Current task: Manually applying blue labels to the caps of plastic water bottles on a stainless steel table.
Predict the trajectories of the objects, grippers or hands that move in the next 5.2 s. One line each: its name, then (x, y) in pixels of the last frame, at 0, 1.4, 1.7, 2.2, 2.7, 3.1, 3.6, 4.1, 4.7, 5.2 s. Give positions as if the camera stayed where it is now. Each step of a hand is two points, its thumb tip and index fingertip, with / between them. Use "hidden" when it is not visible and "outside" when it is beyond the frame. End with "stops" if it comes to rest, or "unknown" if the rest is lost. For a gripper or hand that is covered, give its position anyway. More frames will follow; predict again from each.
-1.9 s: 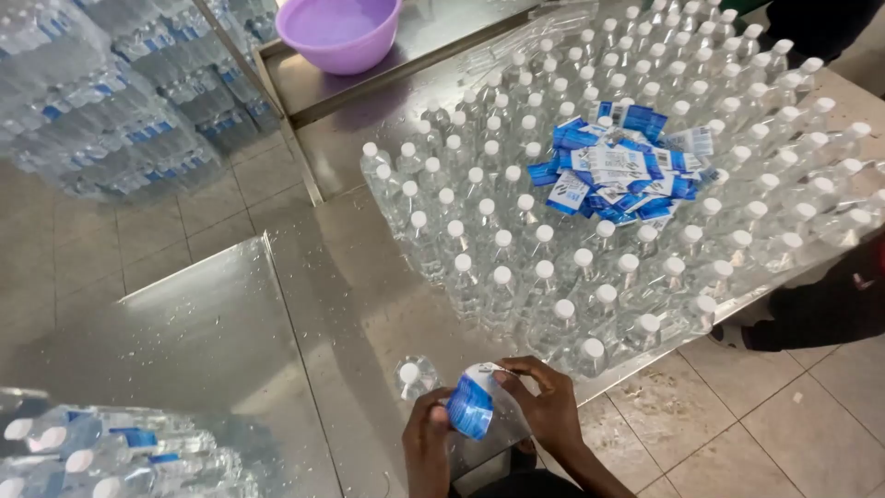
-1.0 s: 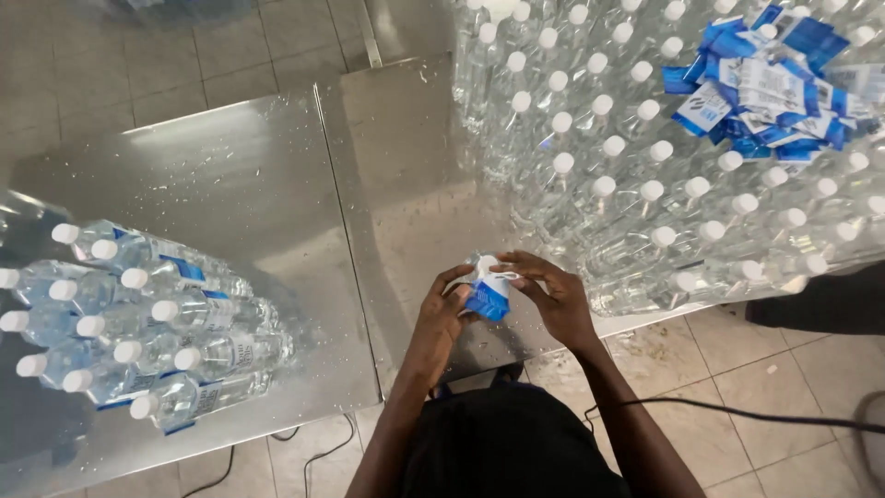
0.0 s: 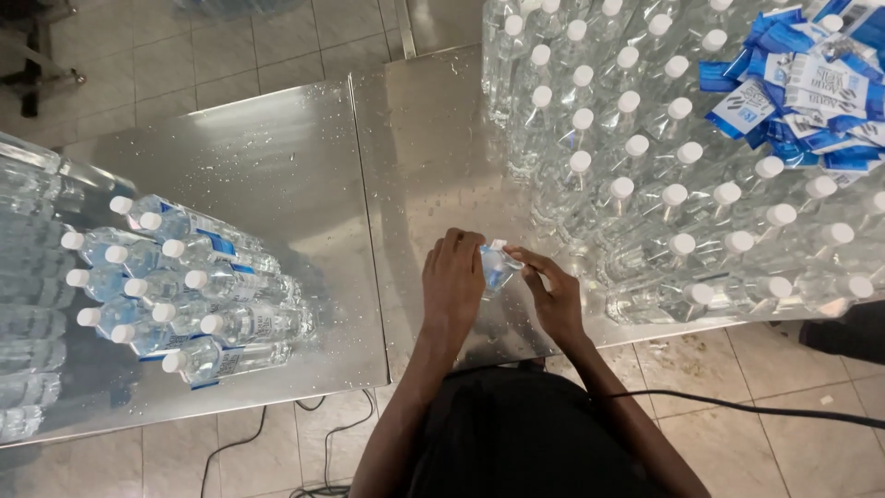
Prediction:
left hand: (475, 249)/(482, 243) (477, 259)/(480, 247) (474, 263)/(485, 237) (479, 251)/(481, 241) (478, 275)/(469, 238) (484, 279)/(468, 242) (481, 277)/(483, 251) (486, 271)/(479, 247) (486, 258)/(485, 250) (486, 271)/(488, 249)
right hand: (523, 266)/(512, 253) (504, 251)/(490, 239) (500, 246)/(490, 236) (497, 244)/(484, 237) (503, 265)/(490, 248) (504, 270)/(493, 247) (511, 277)/(511, 248) (516, 269)/(512, 246) (520, 263)/(508, 242) (518, 286)/(520, 255)

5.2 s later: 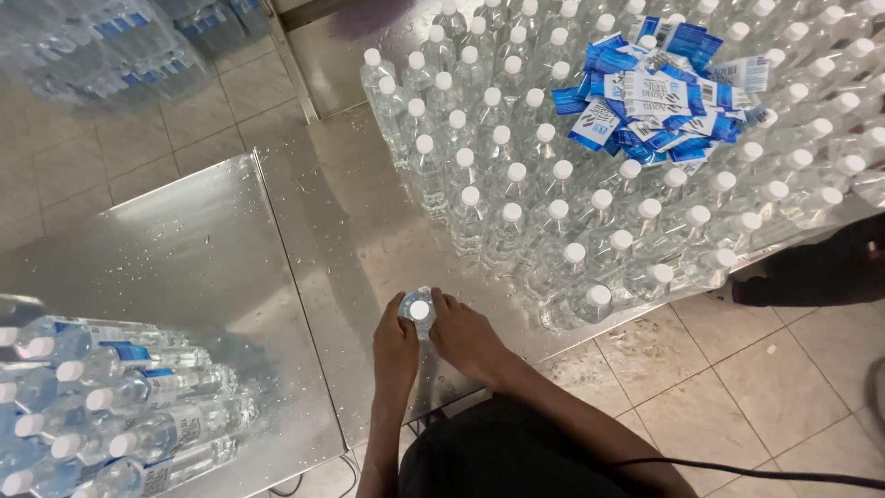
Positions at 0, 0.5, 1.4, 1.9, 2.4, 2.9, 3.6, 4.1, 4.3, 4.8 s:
left hand: (401, 317)/(402, 294) (402, 318)/(406, 293) (394, 314)/(405, 307) (396, 325)/(397, 302) (400, 326)/(395, 294) (389, 322)/(392, 291) (385, 321)/(390, 302) (387, 313)/(390, 307) (386, 314)/(389, 309) (371, 317)/(378, 315)
right hand: (436, 323)/(435, 292) (436, 322)/(438, 290) (441, 321)/(427, 292) (437, 323)/(434, 293) (432, 324)/(436, 294) (432, 326)/(434, 295) (437, 315)/(437, 295) (453, 327)/(438, 290) (431, 344)/(442, 284) (409, 345)/(427, 297)

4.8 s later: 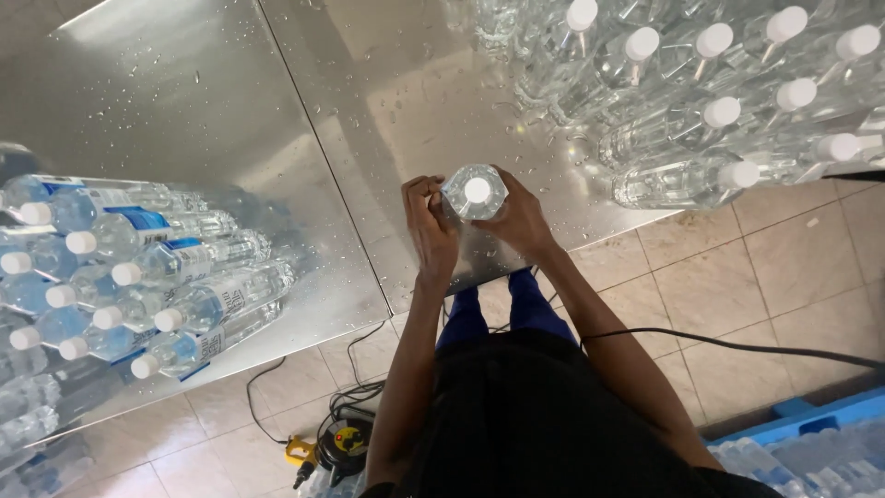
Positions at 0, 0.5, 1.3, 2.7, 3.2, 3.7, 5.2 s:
clear water bottle with white cap: (474, 194) (355, 238) (166, 234) hidden hidden hidden hidden
blue and white label sleeve: (469, 196) (354, 241) hidden hidden hidden hidden hidden
cluster of labeled water bottles: (141, 274) (141, 274) (43, 281) (25, 308) stops
blue and white label sleeve: hidden hidden hidden hidden outside (665, 66) (537, 235)
left hand: (431, 191)/(439, 189) (325, 305)/(298, 295) (193, 274)/(172, 344) (441, 218)/(382, 205) (459, 226)/(405, 212) (615, 227)/(611, 160) (536, 201)/(543, 243)
right hand: (470, 221)/(490, 164) (352, 271)/(351, 209) (193, 290)/(187, 202) (481, 224)/(457, 162) outside (716, 48)/outside (553, 207)/(567, 235)

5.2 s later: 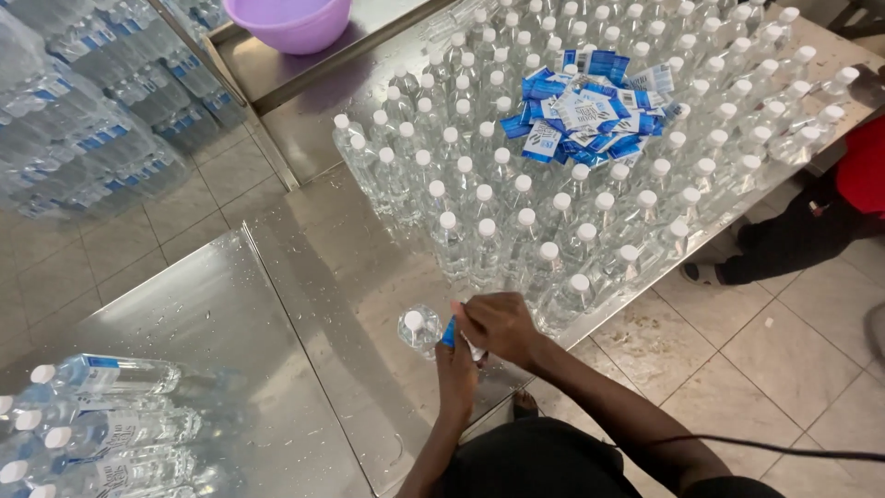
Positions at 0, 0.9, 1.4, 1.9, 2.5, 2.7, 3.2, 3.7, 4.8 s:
blue and white label sleeve: (460, 339) (465, 352) (496, 370) (416, 314) (415, 308) (414, 309) (409, 302) (411, 312) (412, 312)
left hand: (459, 319)/(474, 351) (467, 340)/(458, 334) (468, 355)/(489, 367) (411, 298)/(396, 308) (404, 305)/(406, 296) (400, 311)/(404, 296) (393, 309)/(397, 292) (410, 329)/(391, 295) (410, 326)/(386, 303)
right hand: (455, 309)/(476, 330) (469, 350)/(460, 332) (480, 348)/(494, 345) (427, 339)/(435, 332) (441, 345)/(433, 341) (433, 345)/(428, 336) (426, 302)/(419, 299) (426, 308)/(432, 309) (430, 311)/(423, 286)

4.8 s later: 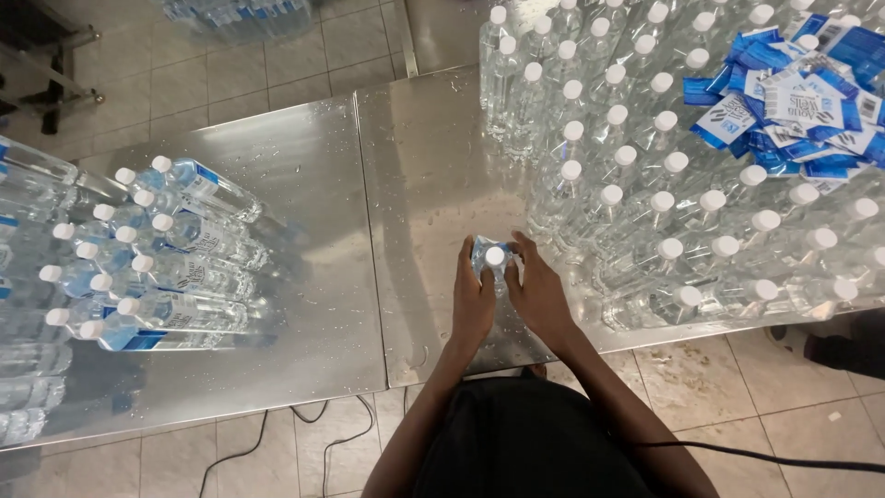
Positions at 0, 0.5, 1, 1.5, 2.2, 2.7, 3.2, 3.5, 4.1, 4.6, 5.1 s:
blue and white label sleeve: (492, 255) (493, 256) (494, 266) (500, 264) (499, 264) (502, 261) (502, 274) (502, 265) stops
left hand: (484, 267)/(469, 235) (477, 253)/(478, 236) (481, 241)/(489, 234) (487, 243)/(495, 240) (490, 277)/(484, 252) (481, 284)/(463, 256) (487, 289)/(480, 267) (512, 299)/(470, 248) (506, 291)/(478, 255) (518, 291)/(480, 246) (519, 284)/(479, 245)
right hand: (512, 262)/(514, 234) (512, 260)/(510, 234) (516, 249)/(501, 239) (520, 254)/(506, 243) (513, 279)/(515, 247) (507, 292)/(529, 249) (507, 288)/(522, 249) (504, 293)/(520, 241) (510, 291)/(524, 252) (514, 289)/(522, 254) (515, 289)/(522, 260)

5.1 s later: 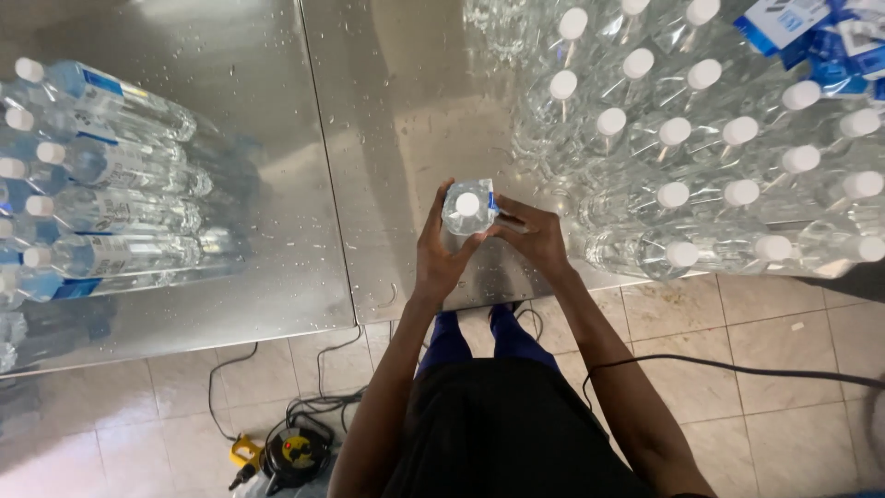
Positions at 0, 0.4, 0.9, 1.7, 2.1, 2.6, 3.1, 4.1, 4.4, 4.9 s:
clear water bottle with white cap: (469, 208) (467, 214) (469, 213) (462, 220) (460, 223) (457, 220) (457, 221) (454, 217) (454, 217) (461, 222)
blue and white label sleeve: (472, 206) (466, 216) (469, 215) (462, 221) (459, 225) (457, 221) (456, 222) (450, 219) (450, 220) (457, 225)
left hand: (488, 232)/(442, 182) (493, 247)/(446, 188) (484, 250)/(447, 187) (435, 206)/(450, 189) (434, 209)/(448, 188) (428, 227)/(439, 192) (435, 232)/(436, 192) (469, 239)/(468, 186) (470, 236)/(468, 185) (479, 240)/(485, 196)
right hand: (486, 232)/(496, 197) (486, 234)/(496, 201) (476, 246)/(499, 181) (459, 250)/(482, 192) (455, 256)/(475, 186) (454, 254)/(471, 187) (452, 251)/(473, 187) (472, 244)/(481, 248) (473, 244)/(478, 243) (482, 250)/(487, 261)

